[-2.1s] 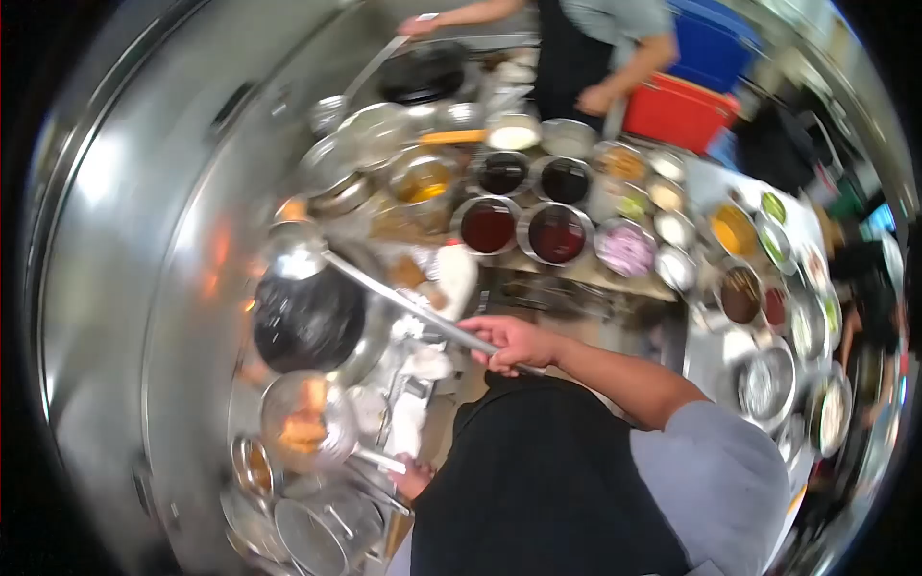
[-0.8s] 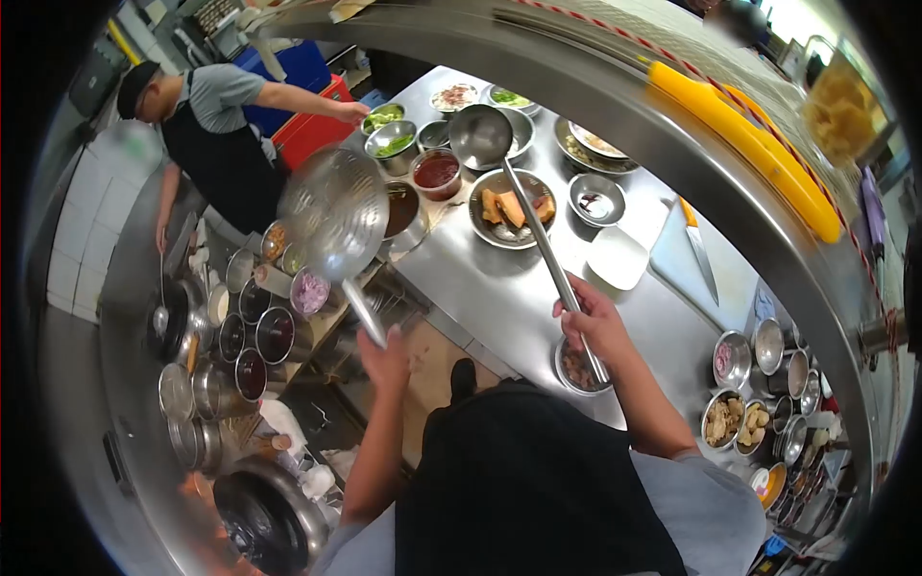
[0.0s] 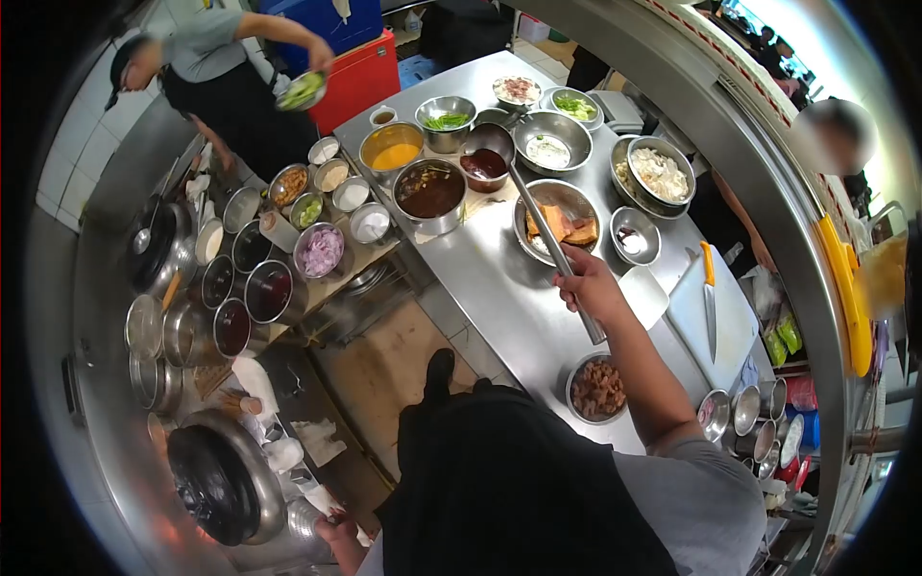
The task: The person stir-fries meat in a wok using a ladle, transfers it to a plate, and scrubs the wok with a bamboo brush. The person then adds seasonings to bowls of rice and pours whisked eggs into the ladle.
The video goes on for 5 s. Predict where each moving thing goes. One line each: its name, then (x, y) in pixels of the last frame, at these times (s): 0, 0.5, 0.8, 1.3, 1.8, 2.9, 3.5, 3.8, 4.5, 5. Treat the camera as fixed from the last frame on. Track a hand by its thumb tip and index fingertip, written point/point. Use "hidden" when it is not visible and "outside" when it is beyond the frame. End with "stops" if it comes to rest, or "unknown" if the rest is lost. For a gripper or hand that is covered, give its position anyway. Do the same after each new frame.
long steel ladle: (529, 204) (536, 195) (544, 193) (555, 191) (535, 201) (557, 205) (333, 383) (219, 451) (193, 462) (179, 445)
small steel meat bowl: (596, 389) (596, 389) (600, 390) (602, 367) (492, 341) (449, 318) (318, 405) (252, 509) (201, 522) (184, 504)
left hand: (320, 511)/(323, 508) (481, 361)/(478, 359) (590, 366)/(575, 375) (579, 350)/(564, 353) (462, 343)/(463, 351) (431, 324)/(435, 326) (329, 412)/(335, 416) (280, 525)/(281, 522) (213, 527)/(216, 532) (201, 511)/(198, 513)
right hand: (561, 284)/(560, 246) (583, 252)/(569, 229) (601, 239)/(591, 229) (611, 240)/(595, 225) (568, 269)/(565, 235) (626, 237)/(617, 238) (478, 421)/(433, 394) (266, 438)/(258, 428) (234, 450)/(214, 445) (211, 409)/(196, 416)

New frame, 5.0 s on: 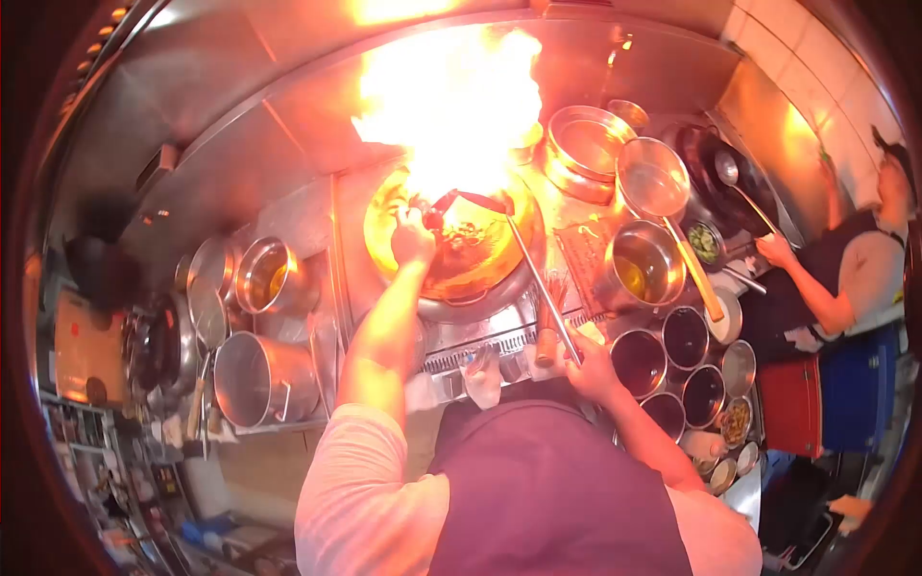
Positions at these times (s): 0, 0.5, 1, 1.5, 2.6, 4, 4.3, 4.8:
long steel ladle: (527, 256) (510, 265) (507, 277) (522, 267) (496, 255) (478, 258) (499, 244) (487, 250)
small steel meat bowl: (432, 210) (419, 226) (379, 233) (312, 240) outside hidden hidden hidden
left hand: (421, 225)/(417, 216) (410, 243)/(404, 239) (371, 254)/(368, 265) (312, 272)/(309, 283) (365, 575)/(367, 571) (363, 445)/(360, 437) (369, 443)/(366, 436) (377, 440)/(372, 434)
right hand: (572, 362)/(567, 323) (572, 361)/(560, 322) (586, 382)/(573, 342) (595, 363)/(582, 323) (568, 357)/(559, 325) (544, 334)/(532, 304) (544, 322)/(541, 291) (549, 328)/(543, 297)

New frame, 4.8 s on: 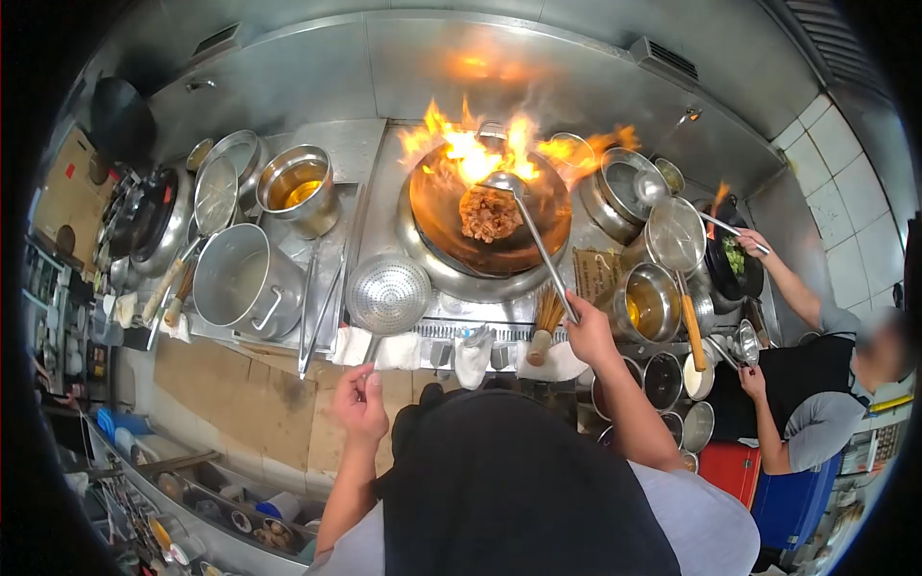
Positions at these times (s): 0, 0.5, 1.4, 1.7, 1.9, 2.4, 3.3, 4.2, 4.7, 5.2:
long steel ladle: (533, 235) (522, 237) (537, 273) (541, 272) (563, 290) (550, 287) (552, 259) (528, 250) (518, 249) (549, 237)
large black wok: (488, 206) (488, 206) (488, 206) (491, 206) (489, 213) (492, 216) (490, 230) (496, 208) stops
left hand: (374, 375)/(369, 368) (400, 374)/(396, 365) (487, 330)/(485, 313) (504, 297)/(501, 276) (510, 292)/(495, 288) (512, 299)/(494, 301) (496, 328)/(482, 328) (444, 373)/(437, 371) (443, 374)/(435, 370) (471, 344)/(468, 337)
right hand: (564, 323)/(567, 294) (556, 312)/(556, 283) (563, 351)/(566, 322) (567, 352)/(566, 321) (605, 404)/(603, 358) (584, 359)/(577, 325) (582, 368)/(584, 322) (559, 336)/(557, 304) (554, 324)/(548, 293) (550, 293)/(557, 264)

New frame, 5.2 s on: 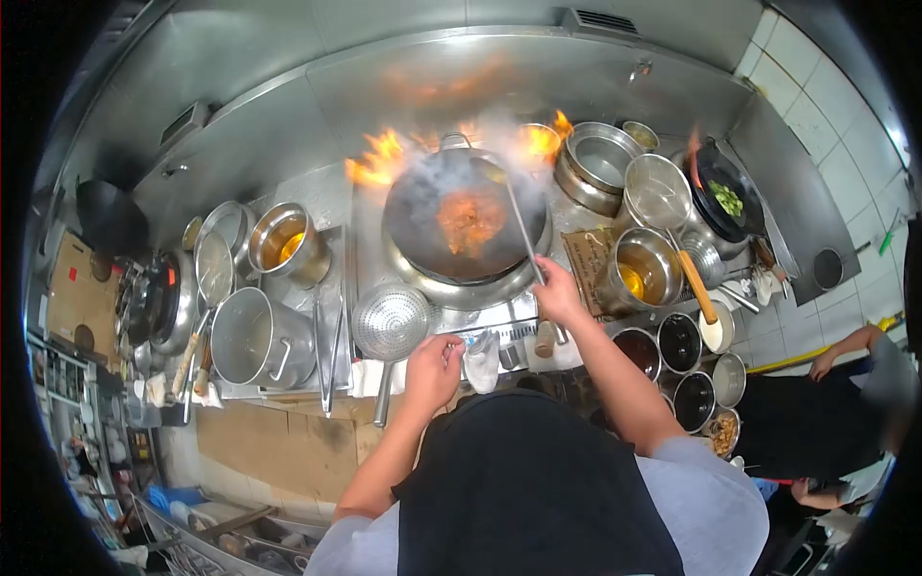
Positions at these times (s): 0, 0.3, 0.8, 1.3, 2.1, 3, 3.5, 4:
long steel ladle: (521, 230) (504, 262) (557, 295) (526, 275) (510, 267) (502, 278) (526, 259) (506, 265)
large black wok: (465, 216) (465, 216) (467, 215) (469, 223) (465, 224) (459, 233) (463, 216) (463, 216)
white cloth: (481, 363) (481, 363) (481, 363) (481, 363) (481, 363) (481, 363) (482, 367) (462, 361)
left hand: (461, 350)/(457, 344) (475, 348)/(470, 342) (493, 288)/(482, 282) (499, 297)/(487, 303) (494, 310)/(481, 316) (477, 326)/(472, 326) (484, 364)/(449, 333) (457, 342)/(436, 333)
right hand: (536, 284)/(536, 254) (576, 322)/(554, 299) (610, 376)/(599, 337) (581, 342)/(570, 308) (559, 331)/(545, 299) (546, 385)/(544, 348) (554, 331)/(553, 297) (563, 333)/(549, 300)

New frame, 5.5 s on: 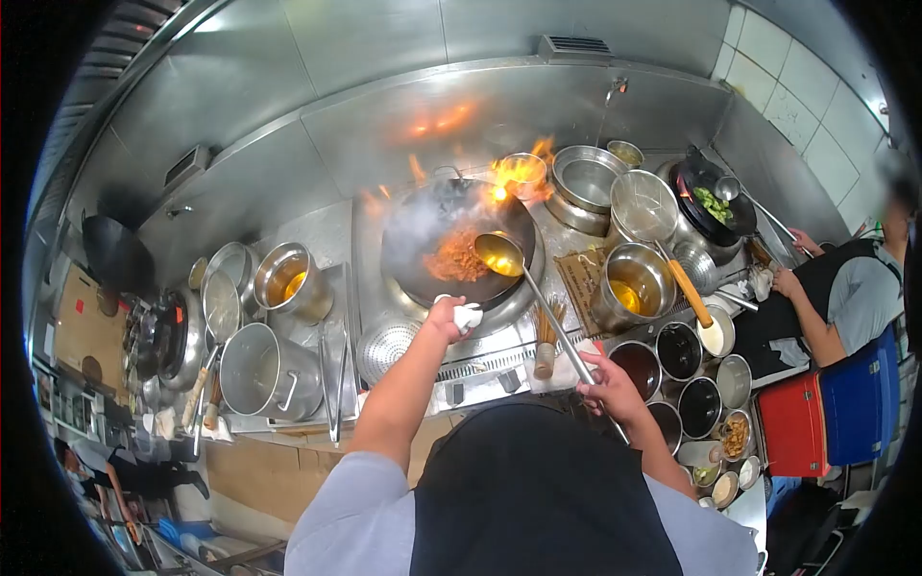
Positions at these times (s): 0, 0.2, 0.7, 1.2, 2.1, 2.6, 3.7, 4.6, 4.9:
long steel ladle: (543, 305) (533, 324) (516, 309) (535, 337) (502, 305) (531, 324) (519, 309) (519, 309) (528, 319)
large black wok: (458, 245) (459, 248) (462, 257) (461, 270) (458, 254) (452, 249) stops
white cloth: (464, 315) (471, 319) (479, 326) (478, 349) (470, 329) (466, 320) (420, 406) (398, 402) (411, 404)
left hand: (463, 296)/(470, 299) (470, 305)/(476, 304) (475, 312)/(485, 311) (469, 329)/(480, 331) (466, 311)/(476, 312) (462, 301)/(468, 303) (410, 395)/(411, 384) (380, 396)/(389, 386) (390, 397)/(417, 387)
right hand: (582, 390)/(579, 355) (579, 400)/(573, 363) (565, 361)/(548, 329) (597, 406)/(582, 371) (542, 367)/(531, 336) (577, 408)/(574, 380) (529, 432)/(494, 428) (542, 431)/(510, 396) (566, 398)/(569, 382)

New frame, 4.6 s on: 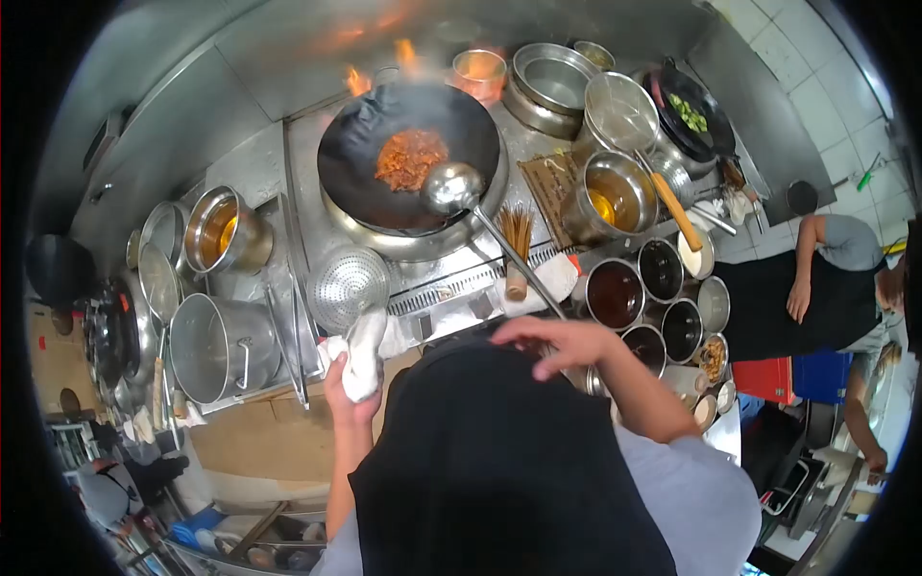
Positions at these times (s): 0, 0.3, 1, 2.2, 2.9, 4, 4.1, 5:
long steel ladle: (501, 242) (499, 237) (458, 166) (489, 212) (493, 238) (484, 220) (483, 224) (464, 193)
large black wok: (409, 158) (409, 158) (409, 158) (415, 167) (422, 173) (419, 184) (418, 168) (410, 166)
white cloth: (363, 356) (379, 358) (383, 308) (441, 253) (440, 258) (452, 305) (445, 273) (439, 281)
left hand: (343, 356)/(350, 340) (354, 359)/(383, 337) (358, 300)/(385, 288) (436, 235)/(445, 234) (431, 237)/(445, 234) (446, 282)/(455, 280) (434, 252)/(447, 252) (433, 263)/(442, 262)
right hand: (538, 381)/(497, 343) (545, 322)/(547, 304) (490, 220)/(487, 189) (547, 270)/(522, 233) (547, 295)/(523, 264) (532, 282)/(512, 251) (533, 284)/(511, 254) (515, 264)/(494, 222)

